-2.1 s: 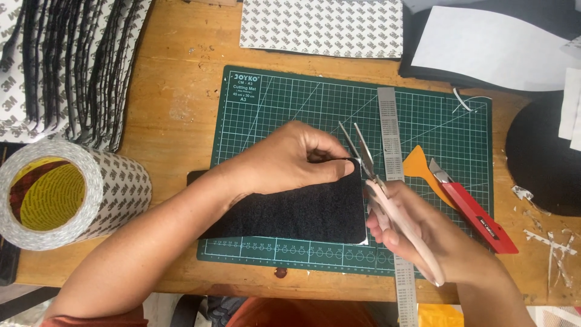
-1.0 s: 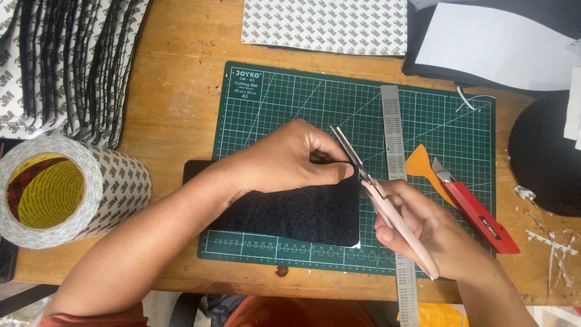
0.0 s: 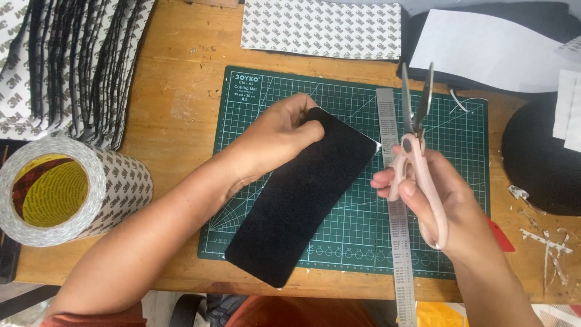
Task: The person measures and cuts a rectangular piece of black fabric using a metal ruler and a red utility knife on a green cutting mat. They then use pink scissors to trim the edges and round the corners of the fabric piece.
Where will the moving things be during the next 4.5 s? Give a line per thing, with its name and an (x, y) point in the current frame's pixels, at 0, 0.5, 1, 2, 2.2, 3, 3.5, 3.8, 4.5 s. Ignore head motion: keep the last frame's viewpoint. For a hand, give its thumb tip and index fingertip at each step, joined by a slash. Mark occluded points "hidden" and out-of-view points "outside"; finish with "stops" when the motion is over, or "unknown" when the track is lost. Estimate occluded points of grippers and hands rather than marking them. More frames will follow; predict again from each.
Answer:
black fabric piece: (302, 195) (316, 210) (314, 195) (315, 196) (314, 196) (308, 195) (302, 197) (299, 198) (296, 199)
pink scissors: (411, 146) (402, 122) (389, 159) (381, 159) (381, 159) (382, 161) (383, 166) (381, 169) (391, 156)
left hand: (319, 129)/(319, 129) (346, 153)/(354, 136) (341, 133)/(347, 120) (342, 134)/(347, 125) (342, 135)/(347, 124) (339, 134)/(345, 124) (338, 140)/(344, 131) (339, 143)/(346, 134) (335, 141)/(342, 132)
right hand: (401, 186)/(393, 151) (375, 168)/(384, 133) (389, 201)/(374, 166) (379, 200)/(371, 171) (380, 199)/(370, 169) (379, 200)/(372, 172) (384, 206)/(376, 179) (382, 208)/(374, 180) (389, 199)/(386, 168)

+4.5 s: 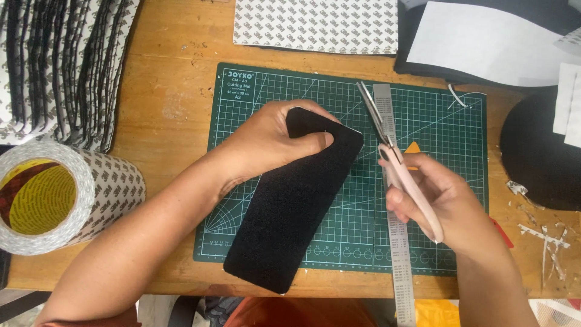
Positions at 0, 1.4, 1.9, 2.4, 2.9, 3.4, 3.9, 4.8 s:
pink scissors: (389, 154) (366, 150) (367, 152) (357, 156) (371, 152) (415, 132) (426, 124) (423, 128)
thin white strip of tape backing: hidden (370, 125) (370, 124) (366, 120) (363, 132) (360, 144) (357, 157) (364, 165)
left hand: (331, 140)/(338, 131) (345, 139)/(343, 142) (346, 141)/(346, 143) (342, 140)/(342, 141) (328, 131)/(327, 136) (290, 97)/(299, 107) (344, 152)/(344, 152) (352, 172)/(353, 166)
right hand: (387, 198)/(384, 167) (365, 173)/(390, 137) (378, 175)/(392, 136) (373, 182)/(381, 142) (388, 180)/(399, 139) (412, 168)/(441, 134) (429, 168)/(451, 126) (378, 172)/(381, 173)

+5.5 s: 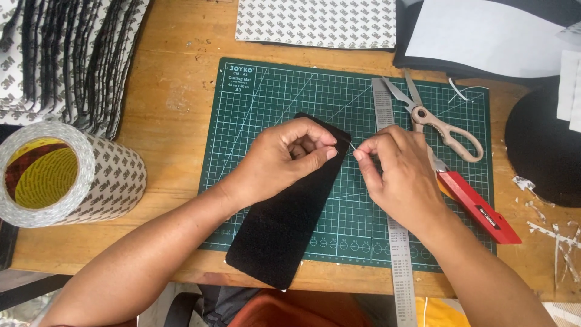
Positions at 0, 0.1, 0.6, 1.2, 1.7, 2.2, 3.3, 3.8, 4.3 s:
black fabric piece: (290, 201) (290, 201) (290, 201) (290, 201) (290, 201) (290, 201) (290, 201) (300, 223) (302, 211)
thin white strip of tape backing: (350, 145) (343, 149) (339, 166) (349, 181) (350, 182) hidden hidden hidden hidden
left hand: (331, 153)/(334, 142) (331, 154)/(335, 141) (337, 170)/(343, 157) (343, 186)/(350, 168) (345, 185)/(351, 180) (344, 175)/(353, 167) (324, 169)/(327, 112) (316, 164)/(314, 143) (314, 137)/(311, 124)
right hand: (359, 155)/(363, 154) (360, 163)/(361, 160) (349, 174)/(346, 167) (354, 183)/(349, 185) (357, 187)/(353, 192) (358, 184)/(359, 183) unknown

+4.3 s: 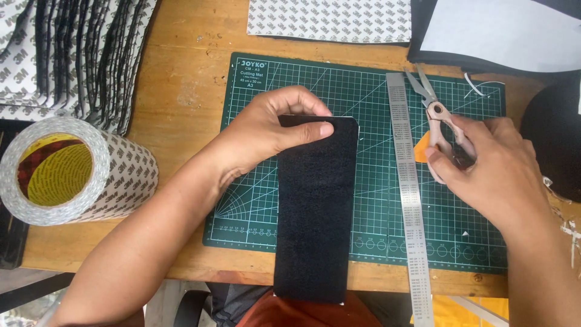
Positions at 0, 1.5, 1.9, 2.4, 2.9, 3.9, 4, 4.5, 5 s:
black fabric piece: (315, 207) (324, 177) (326, 182) (308, 115) (328, 128) (344, 177) (349, 186) (318, 203) (315, 193)
pink scissors: (437, 110) (405, 135) (396, 128) (413, 122) (426, 128) (482, 105) (469, 111) (424, 133) (398, 151)
left hand: (329, 131)/(326, 119) (317, 102)/(320, 98) (323, 107)/(327, 103) (256, 43)/(262, 46) (228, 38)/(246, 36) (343, 161)/(322, 164) (340, 163)/(319, 161) (344, 148)/(350, 142) (339, 134)/(353, 119)
right hand: (432, 153)/(453, 117) (405, 192)/(392, 151) (404, 178)/(379, 150) (400, 170)/(405, 127) (406, 183)/(417, 126) (444, 163)/(440, 123) (418, 167)/(436, 124) (418, 188)/(406, 139) (399, 206)/(383, 160)

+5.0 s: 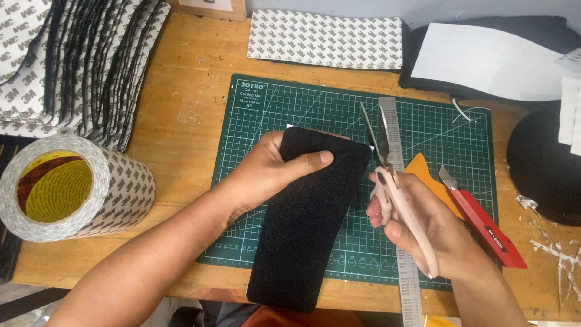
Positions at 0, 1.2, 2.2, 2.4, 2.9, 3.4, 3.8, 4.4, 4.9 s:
black fabric piece: (306, 216) (306, 218) (295, 226) (295, 243) (286, 217) (260, 193) (259, 192) (259, 196) (260, 197)
pink scissors: (384, 179) (378, 177) (401, 158) (390, 167) (376, 177) (371, 200) (363, 199) stops
left hand: (330, 159)/(344, 144) (333, 159)/(344, 148) (334, 173)/(341, 157) (341, 195)/(345, 184) (329, 163)/(337, 159) (329, 175)/(317, 188) (328, 179)/(320, 190) (329, 179)/(337, 181) (327, 179)/(339, 180)
right hand: (387, 228)/(373, 182) (382, 226)/(368, 182) (392, 203)/(391, 169) (372, 207)/(385, 164) (364, 221)/(369, 184) (380, 246)/(365, 211) (372, 246)/(359, 211) stops

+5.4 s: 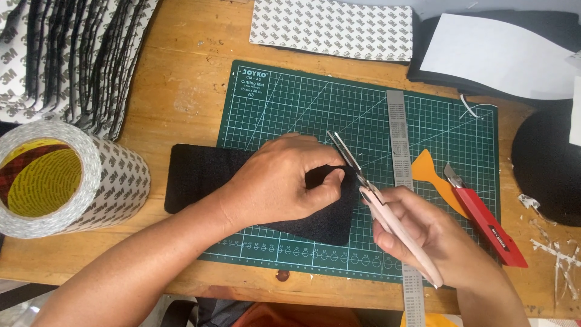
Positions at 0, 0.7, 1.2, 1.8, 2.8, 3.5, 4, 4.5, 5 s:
pink scissors: (369, 196) (400, 165) (375, 160) (367, 169) (422, 144) (444, 138) (436, 140) (423, 148) (423, 148)
left hand: (339, 175)/(344, 179) (333, 155)/(342, 136) (344, 173)/(346, 157) (342, 161)/(342, 161) (327, 141)/(337, 138) (349, 311)/(347, 311) outside (377, 272)/(381, 262) (369, 282)/(379, 270)
right hand: (376, 241)/(365, 212) (389, 214)/(411, 156) (383, 177)/(403, 141) (387, 189)/(390, 151) (420, 185)/(435, 134) (428, 179)/(462, 133) (443, 184)/(460, 137) (409, 273)/(401, 256) (372, 279)/(379, 262)

